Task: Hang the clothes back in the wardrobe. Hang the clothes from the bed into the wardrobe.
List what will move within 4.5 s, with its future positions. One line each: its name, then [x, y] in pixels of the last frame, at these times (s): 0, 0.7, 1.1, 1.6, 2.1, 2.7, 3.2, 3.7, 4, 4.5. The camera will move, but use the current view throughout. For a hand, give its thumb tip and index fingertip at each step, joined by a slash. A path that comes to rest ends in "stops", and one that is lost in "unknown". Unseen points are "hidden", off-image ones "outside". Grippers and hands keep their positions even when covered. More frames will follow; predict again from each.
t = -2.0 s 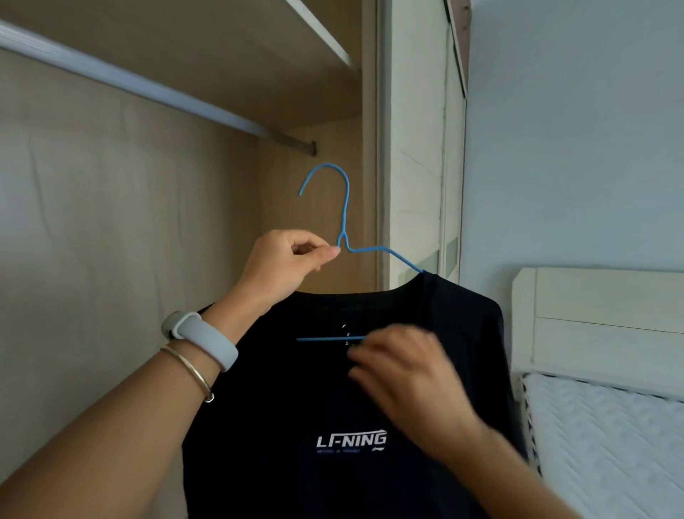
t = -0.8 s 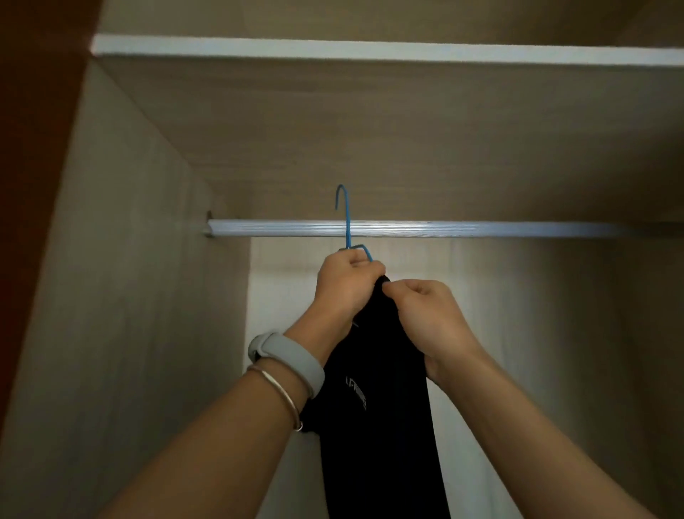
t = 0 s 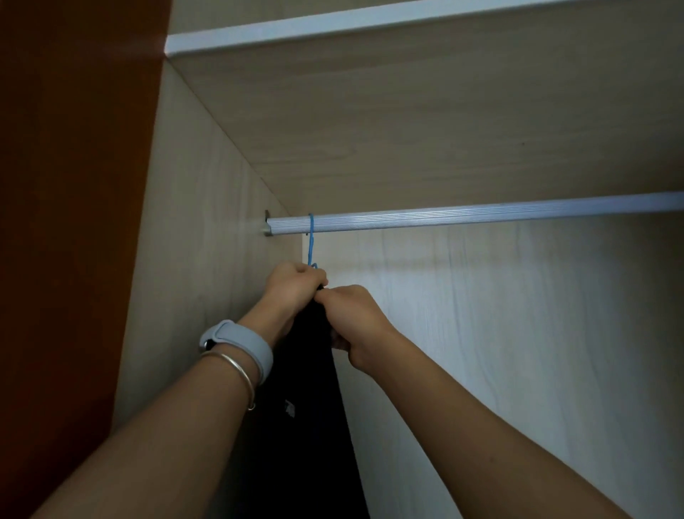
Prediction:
black T-shirt on blue hanger: [305, 423] [267, 499] outside hidden hidden hidden hidden hidden hidden hidden
left hand: [325, 282]/[327, 287] [276, 289]/[270, 298] [286, 335]/[280, 352] unknown
right hand: [318, 300]/[307, 306] [289, 320]/[275, 324] [361, 379]/[344, 395] unknown

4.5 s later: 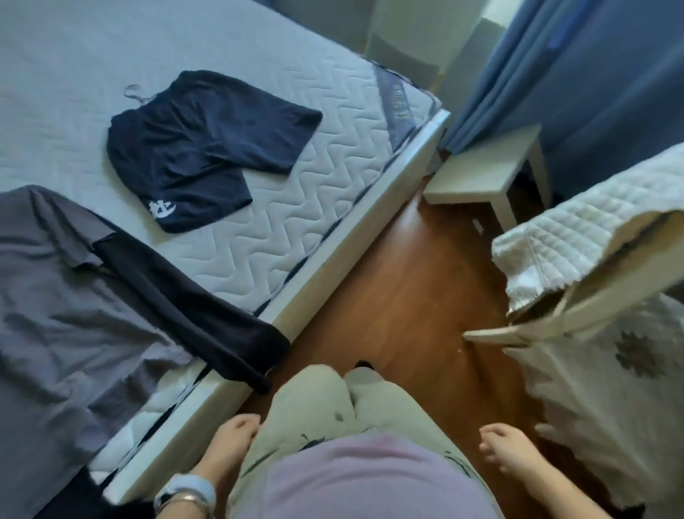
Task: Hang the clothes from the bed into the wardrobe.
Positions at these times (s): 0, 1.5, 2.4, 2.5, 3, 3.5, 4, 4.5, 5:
navy shorts on purple hanger: [203, 144] [203, 144] [197, 146] [198, 140] [161, 67] [77, 83] outside outside hidden
left hand: [264, 423]/[264, 430] [187, 131]/[173, 129] [193, 141]/[182, 140] [185, 131]/[185, 141] outside outside unknown
right hand: [487, 438]/[478, 440] [210, 95]/[207, 100] [153, 82]/[155, 90] [156, 79]/[159, 87] outside outside unknown

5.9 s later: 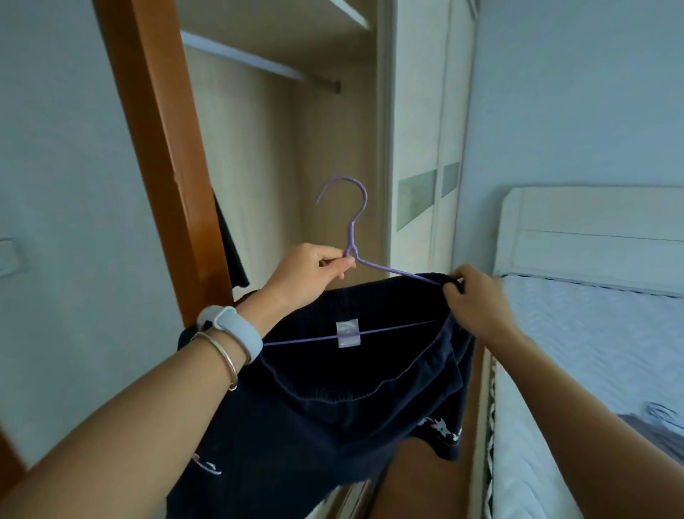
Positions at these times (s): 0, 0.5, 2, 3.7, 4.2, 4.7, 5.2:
navy shorts on purple hanger: [321, 423] [392, 402] [331, 159] [342, 178] [342, 178] hidden hidden
left hand: [353, 253]/[359, 264] [401, 235]/[402, 252] [323, 93]/[325, 94] [294, 208]/[296, 209] unknown
right hand: [451, 280]/[448, 277] [473, 253]/[485, 285] [339, 105]/[344, 115] [324, 195]/[319, 192] [369, 348]/[369, 355] [381, 403]/[387, 397] outside

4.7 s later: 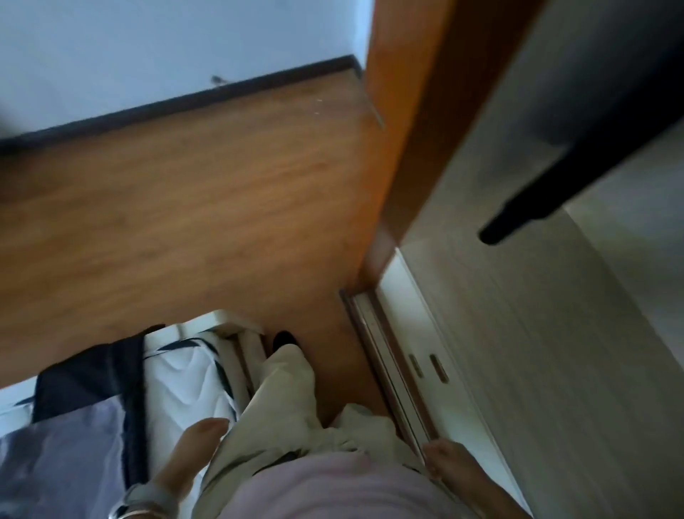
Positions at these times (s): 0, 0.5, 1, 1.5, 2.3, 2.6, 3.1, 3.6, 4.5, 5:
gray T-shirt on blue hanger: [59, 471] [59, 471] [59, 471] [59, 471] [59, 471] [59, 471] [59, 471] [59, 471] outside outside
left hand: [222, 430]/[230, 428] [149, 353]/[161, 351] [163, 241]/[169, 238] [131, 247]/[134, 243] outside outside outside outside outside outside
right hand: [424, 452]/[423, 468] [317, 270]/[316, 273] [271, 136]/[272, 146] [164, 113]/[165, 115] outside outside outside outside outside outside

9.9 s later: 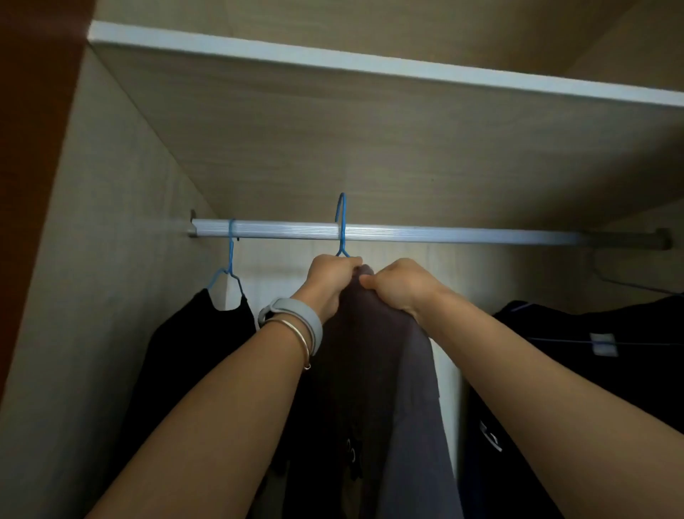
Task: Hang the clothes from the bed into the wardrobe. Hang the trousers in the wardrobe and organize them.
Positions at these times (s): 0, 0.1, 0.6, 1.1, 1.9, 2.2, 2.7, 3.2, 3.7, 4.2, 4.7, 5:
gray T-shirt on blue hanger: [374, 417] [370, 421] [354, 445] outside [326, 490] outside outside hidden hidden hidden hidden hidden
left hand: [362, 261]/[366, 269] [354, 268]/[358, 272] [339, 294]/[345, 299] [324, 305]/[327, 308] outside unknown
right hand: [361, 270]/[368, 283] [355, 274]/[362, 284] [339, 339]/[333, 342] [309, 348]/[317, 363] outside outside unknown

